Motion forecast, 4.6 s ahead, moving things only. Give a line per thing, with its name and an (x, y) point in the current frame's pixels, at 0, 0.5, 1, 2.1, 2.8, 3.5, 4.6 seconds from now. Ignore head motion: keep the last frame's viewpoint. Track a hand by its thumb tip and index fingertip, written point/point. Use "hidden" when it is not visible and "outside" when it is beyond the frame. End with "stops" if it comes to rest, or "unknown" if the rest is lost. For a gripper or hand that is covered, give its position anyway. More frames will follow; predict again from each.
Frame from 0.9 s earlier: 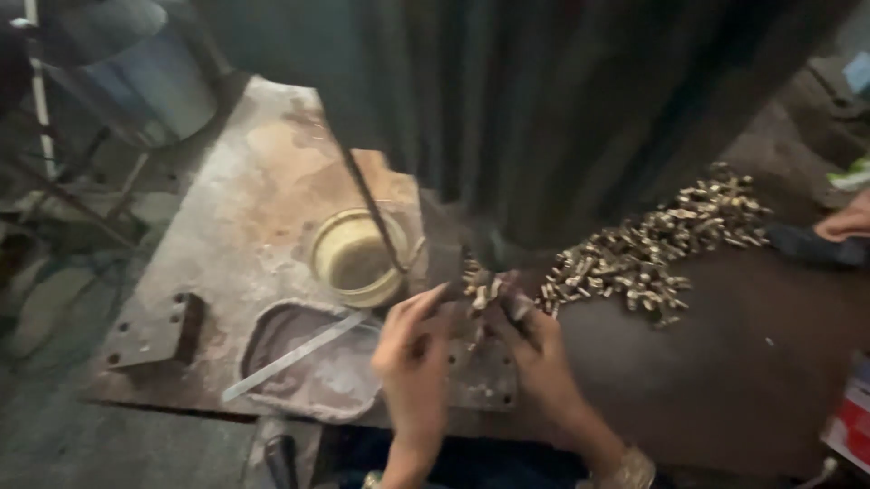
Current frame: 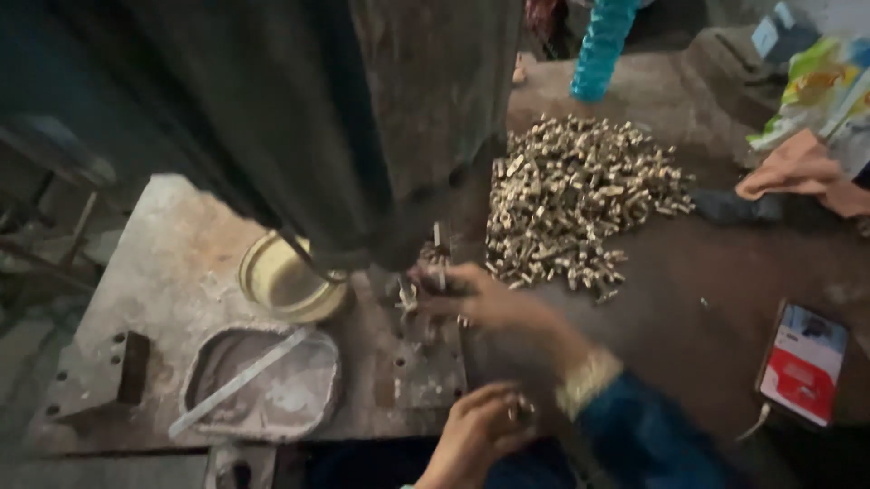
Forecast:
small metal holding jig: (438, 283) (437, 270) (440, 287) (443, 291) (443, 287) (447, 285) (449, 328)
small brass fitting: (408, 297) (414, 280) (413, 285) (419, 286) (418, 286) (419, 286) (425, 333)
small brass fitting: (518, 407) (426, 341) hidden (375, 418) (365, 376) (352, 324) hidden
left hand: (504, 377)/(506, 366) (435, 393)/(441, 351) (490, 375)/(495, 350) (395, 413)/(388, 399) (428, 381)/(417, 373) (373, 344)/(350, 307) (417, 356)/(405, 324)
right hand: (423, 299)/(409, 287) (427, 306)/(411, 287) (421, 309)/(414, 295) (423, 305)/(415, 290) (424, 305)/(416, 295) (434, 306)/(425, 294) (447, 347)/(446, 320)

